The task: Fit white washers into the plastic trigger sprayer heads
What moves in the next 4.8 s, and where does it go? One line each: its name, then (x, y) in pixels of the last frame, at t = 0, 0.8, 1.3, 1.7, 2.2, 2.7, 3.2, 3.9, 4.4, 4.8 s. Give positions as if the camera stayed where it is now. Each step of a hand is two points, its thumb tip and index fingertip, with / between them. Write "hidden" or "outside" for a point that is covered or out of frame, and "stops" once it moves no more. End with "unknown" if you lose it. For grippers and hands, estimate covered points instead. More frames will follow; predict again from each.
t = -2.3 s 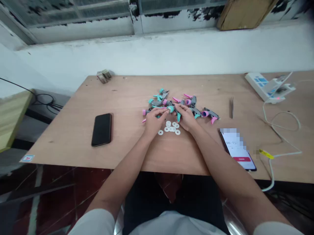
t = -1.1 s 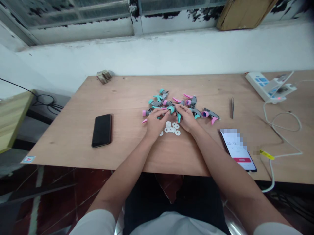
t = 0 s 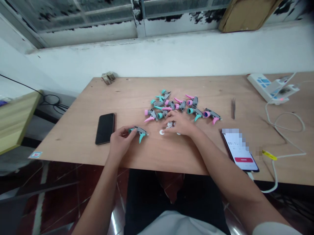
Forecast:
pink and grey sprayer head: (151, 115) (152, 118) (164, 116) (166, 111) (172, 108) (175, 110) (174, 111) (166, 107) (143, 110) (141, 111)
white washer: (162, 132) (165, 122) (172, 113) (169, 113) (171, 112) (173, 111) (174, 110) hidden hidden hidden
left hand: (136, 130)/(134, 127) (151, 115)/(152, 110) (165, 110)/(165, 106) (164, 104)/(165, 106) (173, 108)/(173, 106) (176, 110)/(175, 104) (174, 114)/(175, 106) (162, 106)/(162, 102) (140, 114)/(141, 109) (164, 128)/(168, 128)
right hand: (162, 131)/(163, 127) (163, 123)/(166, 124) (171, 113)/(170, 114) (168, 113)/(169, 115) (171, 112)/(175, 107) (174, 109)/(171, 106) (174, 111)/(171, 109) (173, 111)/(168, 102) (163, 120)/(159, 120) (164, 119)/(159, 114)

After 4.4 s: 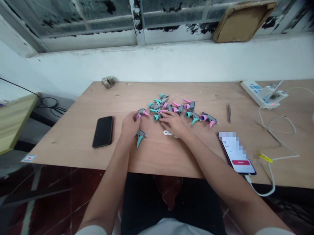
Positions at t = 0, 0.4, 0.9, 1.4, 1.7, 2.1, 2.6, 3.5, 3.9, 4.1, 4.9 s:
teal and grey sprayer head: (159, 116) (160, 119) (160, 120) (166, 115) (168, 114) (168, 114) (168, 114) (164, 113) (163, 114) (163, 114) (147, 118)
white washer: (166, 133) (166, 132) (166, 134) (161, 117) (165, 113) (164, 115) (165, 114) hidden hidden hidden hidden
left hand: (139, 117)/(140, 113) (163, 132)/(167, 131) (168, 136)/(166, 135) (164, 118)/(162, 115) (166, 117)/(166, 113) (166, 115)/(165, 112) (164, 114)/(163, 110) (163, 117)/(164, 115) (162, 119)/(163, 117) (162, 117)/(162, 113) (147, 126)/(152, 122)
right hand: (162, 123)/(158, 123) (163, 123)/(158, 117) (161, 124)/(156, 118) (165, 118)/(161, 111) (166, 117)/(163, 110) (166, 118)/(164, 111) (165, 118)/(163, 111) (166, 119)/(162, 111) (166, 120)/(162, 113) (165, 119)/(161, 112) (170, 117)/(165, 113)

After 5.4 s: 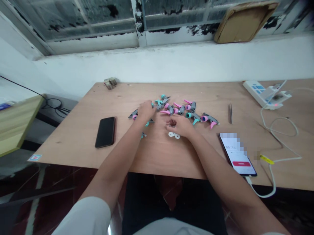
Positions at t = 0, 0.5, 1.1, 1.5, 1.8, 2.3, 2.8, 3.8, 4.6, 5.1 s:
teal and grey sprayer head: (156, 106) (158, 105) (172, 110) (170, 113) (169, 113) (168, 112) (168, 113) (166, 111) (151, 110) (151, 110)
white washer: hidden (170, 120) (172, 115) (174, 111) (171, 113) (170, 114) hidden hidden hidden hidden
left hand: (156, 107)/(153, 105) (160, 106)/(161, 103) (168, 115)/(172, 106) (169, 117)/(173, 109) (169, 117)/(171, 107) (167, 117)/(170, 106) (166, 116)/(173, 109) (166, 113)/(168, 107) (169, 122)/(168, 121) (170, 127)/(168, 128)
right hand: (167, 126)/(168, 124) (167, 121)/(169, 122) (182, 110)/(175, 106) (174, 112)/(174, 106) (172, 113)/(172, 112) (171, 115)/(170, 115) (172, 115)/(171, 115) (173, 114)/(167, 109) (170, 120)/(167, 114) (170, 116)/(168, 114)

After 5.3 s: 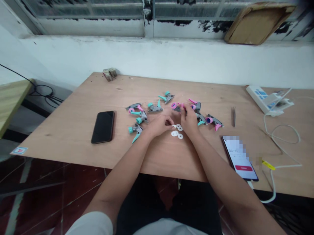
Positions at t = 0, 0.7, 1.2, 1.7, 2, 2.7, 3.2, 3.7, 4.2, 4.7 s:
pink and grey sprayer head: (177, 107) (183, 119) (187, 120) (188, 119) (188, 118) (183, 108) (170, 111) stops
white washer: (174, 126) (181, 118) (185, 121) (183, 121) hidden hidden hidden hidden hidden hidden
left hand: (174, 127)/(173, 127) (181, 117)/(181, 116) (182, 123)/(182, 120) (182, 123)/(182, 121) (181, 123)/(182, 122) (176, 115)/(175, 108) (164, 111)/(162, 109) (181, 129)/(177, 130) (180, 129)/(177, 129) (181, 124)/(178, 125)
right hand: (182, 108)/(178, 106) (186, 106)/(184, 114) (191, 106)/(189, 117) (188, 108)/(189, 117) (185, 109)/(187, 117) (188, 106)/(181, 107) (181, 114)/(179, 105) (180, 114)/(180, 108) stops

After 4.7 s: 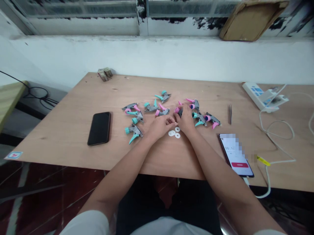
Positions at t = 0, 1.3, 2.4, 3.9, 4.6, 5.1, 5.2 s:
pink and grey sprayer head: (179, 110) (176, 109) (172, 111) (171, 105) stops
teal and grey sprayer head: (199, 117) (199, 117) (199, 117) (178, 118) (173, 118) stops
white washer: (176, 123) (171, 110) hidden hidden hidden hidden hidden
white washer: (177, 129) hidden hidden (177, 114) (173, 111) stops
left hand: (178, 123)/(175, 124) (170, 110)/(171, 109) (166, 110)/(167, 109) (178, 115)/(179, 114) (174, 111)/(171, 104) (172, 111)/(172, 107) (173, 113)/(173, 111)
right hand: (177, 113)/(177, 108) (169, 115)/(170, 106) (171, 113)/(172, 108) (180, 107)/(178, 106) (176, 112)/(169, 106) (170, 116)/(170, 104) (171, 116)/(171, 104)

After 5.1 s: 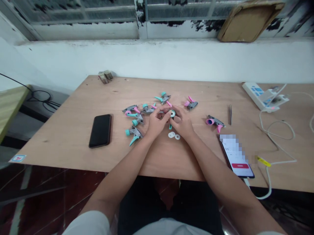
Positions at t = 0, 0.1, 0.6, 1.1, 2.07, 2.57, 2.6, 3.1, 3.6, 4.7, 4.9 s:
teal and grey sprayer head: (164, 98) (164, 98) (164, 98) (164, 98) (164, 98) (164, 98) (164, 98) (167, 98) (180, 108) (176, 119) (177, 118)
white washer: (173, 134) (173, 134) (173, 134) (173, 134) (173, 134) (173, 134) (173, 134) (173, 134) (173, 133) (171, 115) (172, 114)
left hand: (172, 112)/(171, 109) (173, 115)/(173, 113) (170, 115)/(171, 113) (170, 117)/(171, 115) (165, 105)/(169, 102) (168, 104)/(163, 98) (168, 104)/(162, 98) (169, 107)/(165, 98) (173, 133)/(171, 132) (169, 116)/(169, 113) (169, 117)/(172, 110)
right hand: (170, 118)/(170, 106) (171, 117)/(170, 105) (172, 118)/(169, 104) (172, 117)/(170, 102) (173, 110)/(175, 106) (172, 110)/(175, 106) (172, 110)/(174, 106) (176, 109)/(176, 105) (182, 105)/(179, 102) (174, 112)/(172, 116) (176, 111)/(174, 114)

